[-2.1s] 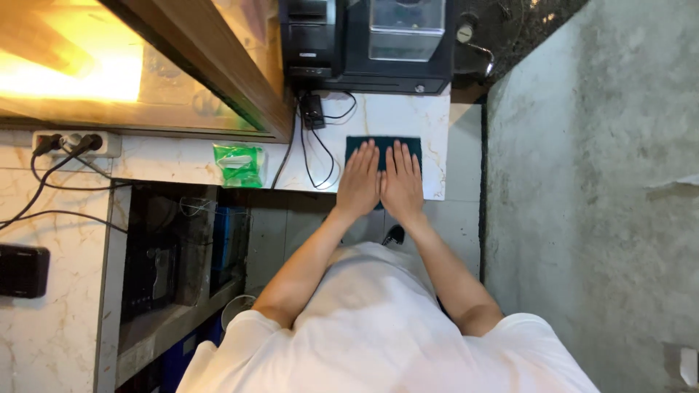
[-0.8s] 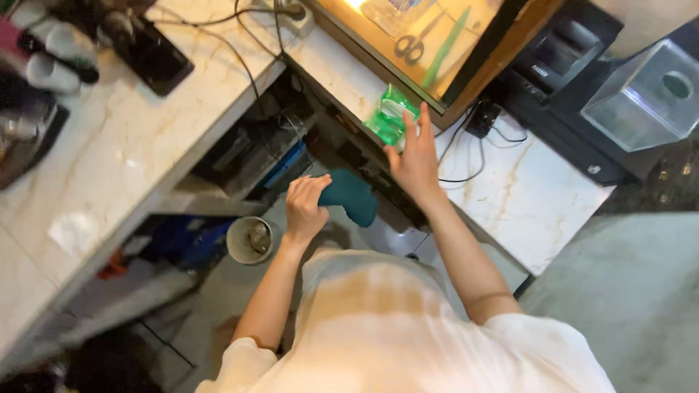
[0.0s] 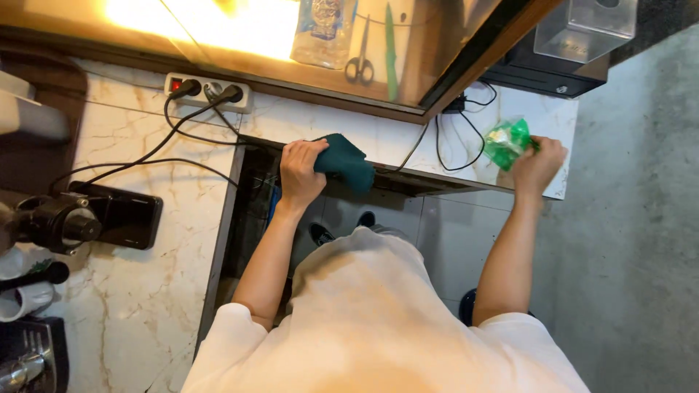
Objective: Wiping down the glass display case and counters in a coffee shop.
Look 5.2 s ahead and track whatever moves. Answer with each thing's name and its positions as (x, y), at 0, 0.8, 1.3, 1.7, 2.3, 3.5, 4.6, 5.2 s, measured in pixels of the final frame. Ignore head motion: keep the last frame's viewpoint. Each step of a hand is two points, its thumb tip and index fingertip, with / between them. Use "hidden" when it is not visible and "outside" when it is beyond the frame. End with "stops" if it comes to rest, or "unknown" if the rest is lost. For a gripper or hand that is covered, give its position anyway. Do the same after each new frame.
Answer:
dark green cleaning cloth: (344, 163) (347, 142) (336, 161) (339, 132) (296, 126) (357, 135) (358, 133) (402, 143)
left hand: (310, 159)/(329, 146) (323, 160)/(341, 132) (325, 154)/(320, 136) (331, 135)/(324, 116) (287, 149)/(280, 113) (342, 132)/(348, 115) (346, 133)/(350, 117) (390, 145)/(398, 124)
right hand: (530, 151)/(531, 141) (364, 145)/(371, 129) (354, 160)/(350, 154) (349, 140)/(359, 117) (292, 156)/(293, 116) (358, 167)/(357, 117) (360, 167)/(359, 117) (392, 178)/(401, 126)

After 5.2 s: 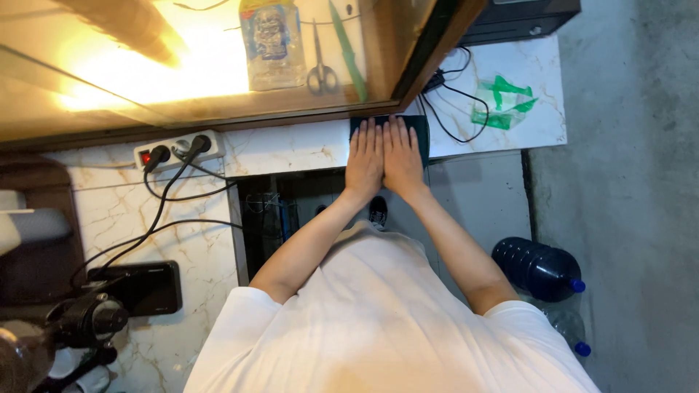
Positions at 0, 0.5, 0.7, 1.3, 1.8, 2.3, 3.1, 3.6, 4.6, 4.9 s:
dark green cleaning cloth: (390, 142) (283, 151) (259, 157) (329, 147) (388, 141) (299, 151) (356, 143) (374, 142) (303, 153) (365, 145)
left hand: (379, 149)/(380, 127) (275, 172)/(268, 138) (248, 182)/(239, 140) (318, 149)/(317, 131) (376, 145)/(379, 127) (288, 159)/(286, 136) (347, 150)/(347, 128) (360, 166)/(366, 129) (299, 166)/(295, 136) (355, 149)/(358, 130)
right hand: (390, 176)/(384, 124) (282, 164)/(274, 137) (256, 163)/(246, 139) (344, 176)/(324, 133) (390, 172)/(383, 125) (310, 173)/(293, 134) (365, 175)/(352, 127) (380, 173)/(370, 126) (323, 178)/(298, 138) (378, 174)/(362, 129)

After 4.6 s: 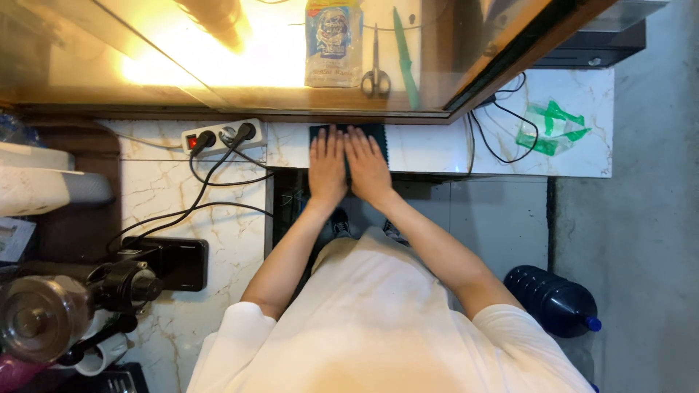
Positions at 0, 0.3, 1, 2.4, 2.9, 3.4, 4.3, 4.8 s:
dark green cleaning cloth: (347, 151) (410, 151) (363, 148) (396, 149) (311, 145) (420, 150) (314, 154) (339, 156)
left hand: (341, 163)/(343, 134) (401, 154)/(408, 135) (358, 174)/(357, 135) (380, 167)/(392, 134) (305, 177)/(302, 130) (407, 153)/(415, 134) (315, 180)/(309, 143) (329, 152)/(322, 142)
right hand: (361, 178)/(346, 135) (416, 181)/(409, 135) (368, 181)/(361, 135) (397, 184)/(402, 133) (326, 170)/(313, 131) (425, 176)/(424, 138) (328, 166)/(315, 140) (344, 183)/(330, 155)

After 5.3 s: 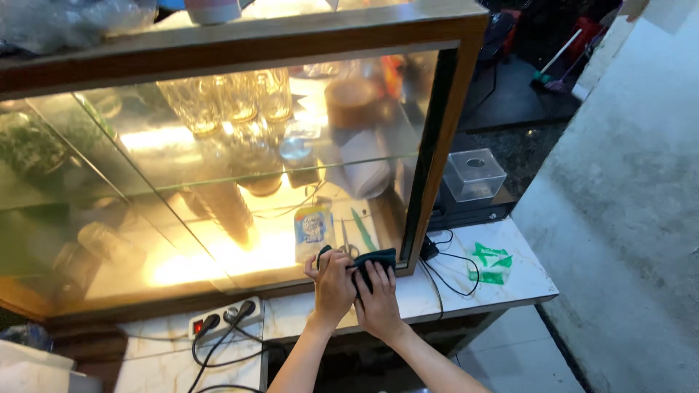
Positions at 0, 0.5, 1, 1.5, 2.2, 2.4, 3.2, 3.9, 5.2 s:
dark green cleaning cloth: (358, 265) (355, 226) (361, 133) (355, 216) (356, 244) (348, 173) (356, 218) (352, 246) (356, 182)
left hand: (347, 265)/(350, 266) (348, 240)/(343, 242) (339, 322)/(332, 317) (330, 323)/(323, 323) (329, 312)/(323, 315) (328, 314)/(322, 317) (328, 307)/(323, 309) (327, 317)/(322, 318) (325, 316)/(321, 318)
right hand: (353, 296)/(355, 272) (352, 236)/(358, 216) (346, 152)/(365, 109) (347, 223)/(357, 202) (350, 249)/(354, 237) (343, 189)/(354, 160) (350, 227)/(357, 201) (352, 251)/(352, 234) (342, 189)/(360, 161)

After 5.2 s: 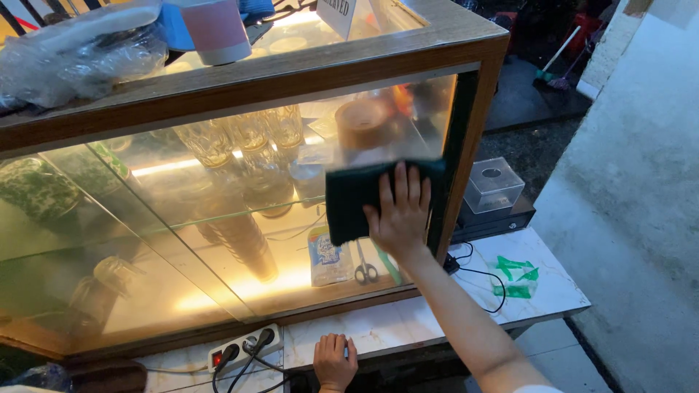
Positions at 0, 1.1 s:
dark green cleaning cloth: (379, 201) (384, 265)
right hand: (365, 209)/(382, 179) (374, 264)/(385, 249)

